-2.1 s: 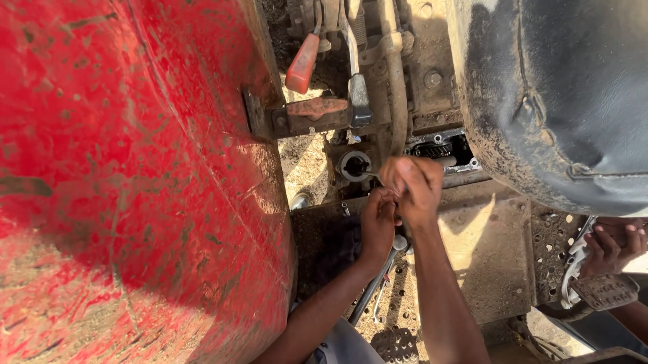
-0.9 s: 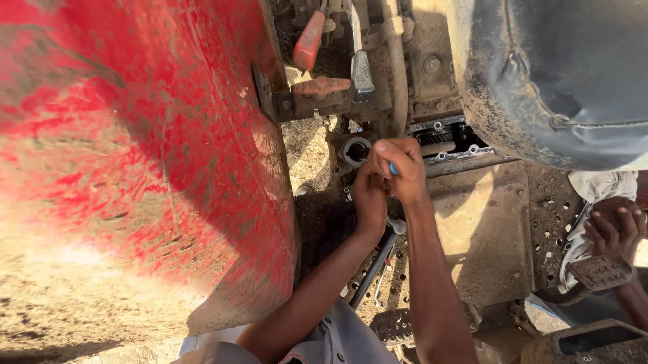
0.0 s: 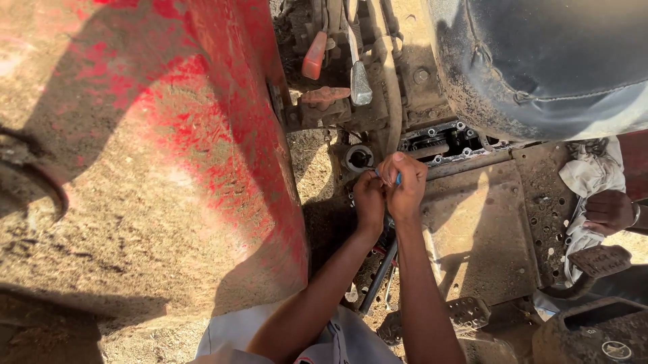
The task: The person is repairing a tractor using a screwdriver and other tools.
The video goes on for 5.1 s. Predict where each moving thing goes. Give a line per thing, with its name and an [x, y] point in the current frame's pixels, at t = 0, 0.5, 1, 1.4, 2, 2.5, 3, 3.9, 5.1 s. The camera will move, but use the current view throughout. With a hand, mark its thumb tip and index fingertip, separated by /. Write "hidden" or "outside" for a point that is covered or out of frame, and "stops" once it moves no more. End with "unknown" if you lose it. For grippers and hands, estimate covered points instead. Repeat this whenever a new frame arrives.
blue-handled screwdriver: [386, 174] [376, 176] [448, 285] outside outside outside [370, 303] [371, 259] [369, 286]
dark navy rag: [341, 237] [341, 237] [357, 260] [381, 294] [357, 292] [369, 282] [371, 251] [366, 138] [383, 212]
left hand: [380, 181]/[384, 183] [380, 187]/[386, 186] [360, 241]/[364, 222] [370, 266]/[382, 276] [367, 282]/[374, 295] [360, 239]/[385, 248] [354, 234]/[371, 218] [347, 203]/[361, 211] [359, 225]/[374, 228]
right hand: [398, 155]/[392, 181] [399, 146]/[389, 174] [602, 346]/[528, 345] outside outside outside [378, 296]/[385, 270] [362, 155]/[372, 140] [367, 259]/[371, 236]

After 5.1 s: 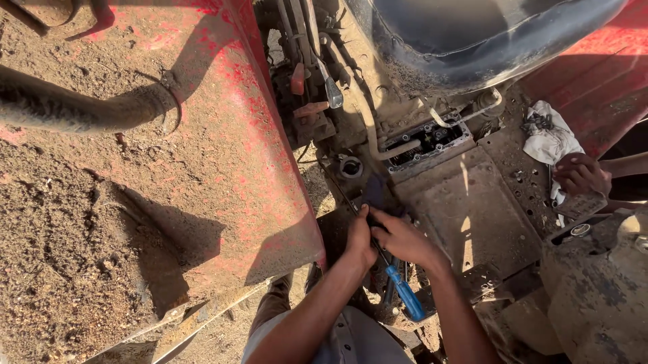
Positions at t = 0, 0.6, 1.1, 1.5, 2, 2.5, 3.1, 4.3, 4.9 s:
blue-handled screwdriver: [384, 259] [396, 236] [403, 235] [413, 234] [404, 178] [386, 134] [363, 128] [364, 123] [368, 120]
dark navy rag: [378, 194] [378, 194] [378, 194] [378, 194] [378, 194] [378, 194] [378, 194] [385, 156] [413, 156]
left hand: [363, 207]/[376, 210] [361, 199]/[373, 203] [368, 213]/[376, 207] [332, 217]/[335, 206] [356, 213]/[362, 203] [362, 197]/[370, 188] [365, 187]/[370, 180] [386, 160]/[389, 161] [399, 172]/[398, 172]
right hand: [376, 225]/[375, 211] [422, 270]/[418, 255] unknown

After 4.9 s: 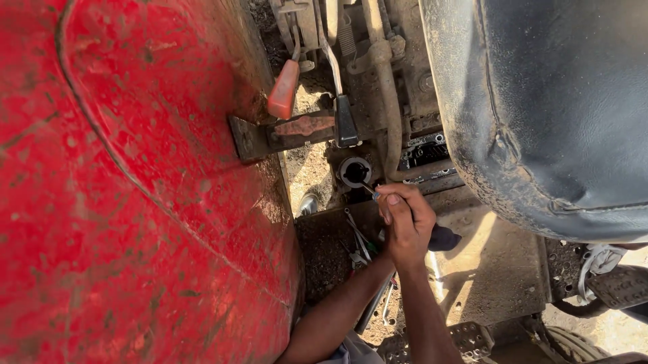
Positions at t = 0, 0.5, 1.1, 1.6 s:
blue-handled screwdriver: [377, 196] [400, 184] [404, 181] hidden
dark navy rag: [439, 239] [457, 274] [467, 272] [460, 265]
left hand: [413, 218]/[411, 215] [445, 247]/[452, 242] [457, 248]/[463, 243] [447, 241]/[456, 236]
right hand: [391, 196]/[380, 189] [420, 175]/[408, 169] [441, 174]/[426, 171] [367, 159]/[354, 157]

